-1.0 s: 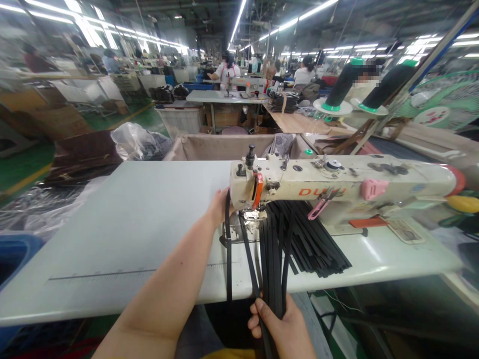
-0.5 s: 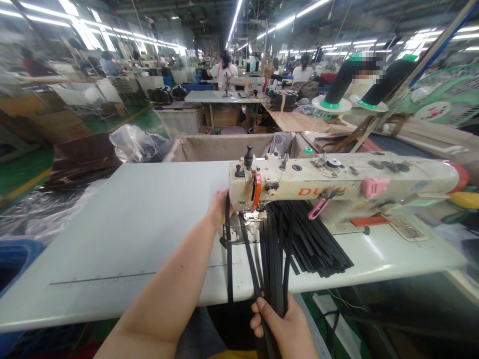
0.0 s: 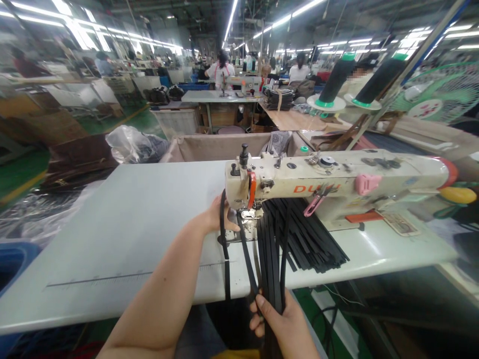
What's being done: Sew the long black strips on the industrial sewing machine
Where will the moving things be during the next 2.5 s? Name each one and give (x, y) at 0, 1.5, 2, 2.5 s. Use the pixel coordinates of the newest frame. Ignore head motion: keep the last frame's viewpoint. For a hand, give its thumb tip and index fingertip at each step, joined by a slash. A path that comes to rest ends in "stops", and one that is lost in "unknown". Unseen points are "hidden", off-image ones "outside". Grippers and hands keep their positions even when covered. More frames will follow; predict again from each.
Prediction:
right hand: (255, 291)/(259, 297) (256, 308)/(262, 316) (252, 298)/(260, 299) (252, 290)/(260, 291)

